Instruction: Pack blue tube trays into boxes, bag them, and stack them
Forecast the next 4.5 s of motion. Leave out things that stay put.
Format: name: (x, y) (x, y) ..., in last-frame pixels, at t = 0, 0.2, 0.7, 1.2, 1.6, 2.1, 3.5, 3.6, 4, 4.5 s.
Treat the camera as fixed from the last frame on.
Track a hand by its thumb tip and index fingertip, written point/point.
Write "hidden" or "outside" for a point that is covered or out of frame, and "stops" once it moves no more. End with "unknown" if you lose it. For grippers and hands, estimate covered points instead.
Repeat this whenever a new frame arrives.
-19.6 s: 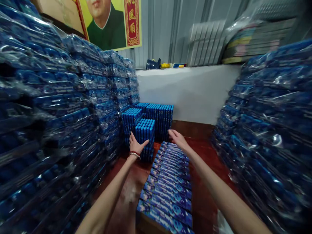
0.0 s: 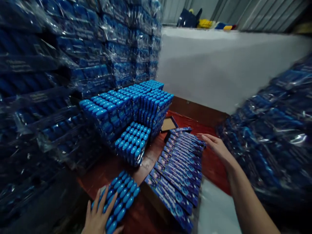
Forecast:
tray of blue tubes: hidden (116, 197) (109, 176) (110, 178) (110, 178) (110, 176) (129, 199) (128, 200) (119, 201) (119, 204)
blue printed cardboard box: (166, 205) (166, 205) (166, 205) (160, 199) (166, 179) (168, 185) outside outside (157, 224) (154, 232)
right hand: (201, 136)/(196, 135) (205, 151)/(201, 148) (214, 189)/(207, 179) (173, 211)/(173, 192) (180, 181)/(179, 166) (125, 193)/(128, 180) (204, 233)/(201, 232) outside (173, 224)/(175, 213) (136, 198)/(139, 185)

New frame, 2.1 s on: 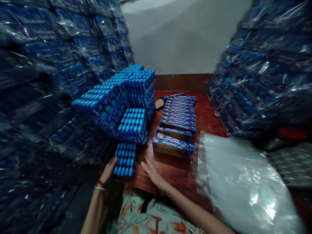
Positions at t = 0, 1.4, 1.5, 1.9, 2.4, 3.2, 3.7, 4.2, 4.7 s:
tray of blue tubes: (125, 160) (146, 169) (146, 170) (139, 174) (140, 174) (137, 173) (166, 171) (167, 182) (167, 175)
blue printed cardboard box: (173, 147) (207, 193) (209, 211) (173, 175) (167, 170) (167, 170) (168, 179) (168, 187) (167, 180)
left hand: (118, 156)/(120, 154) (141, 166)/(134, 159) (141, 166)/(133, 159) (134, 171)/(123, 164) (129, 169)/(125, 164) unknown
right hand: (141, 164)/(141, 156) (207, 163)/(205, 165) (207, 177)/(205, 179) (185, 172)/(185, 165) (150, 162)/(150, 155) (138, 178)/(150, 153) (170, 176)/(182, 152) (173, 174)/(178, 160) (171, 167)/(174, 156)

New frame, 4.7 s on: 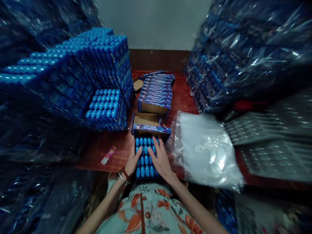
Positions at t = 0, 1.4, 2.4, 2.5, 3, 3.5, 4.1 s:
tray of blue tubes: (147, 157) (148, 165) (148, 151) stops
blue printed cardboard box: (147, 161) (149, 167) (148, 155) stops
blue printed cardboard box: (152, 132) (159, 110) (163, 80) stops
blue printed cardboard box: (146, 120) (141, 124) (158, 93) stops
clear plastic bag: (206, 150) (206, 150) (206, 150) (206, 150) (206, 146) (170, 128) (158, 118)
left hand: (140, 146)/(137, 139) (130, 122)/(131, 116) (145, 156)/(134, 144) (143, 155)/(132, 142) (171, 164)/(168, 137) unknown
right hand: (151, 148)/(154, 137) (182, 102)/(186, 96) (161, 152)/(158, 143) (175, 157)/(174, 148) (192, 143)/(190, 147) (194, 118)/(191, 109) (177, 108)/(176, 109)

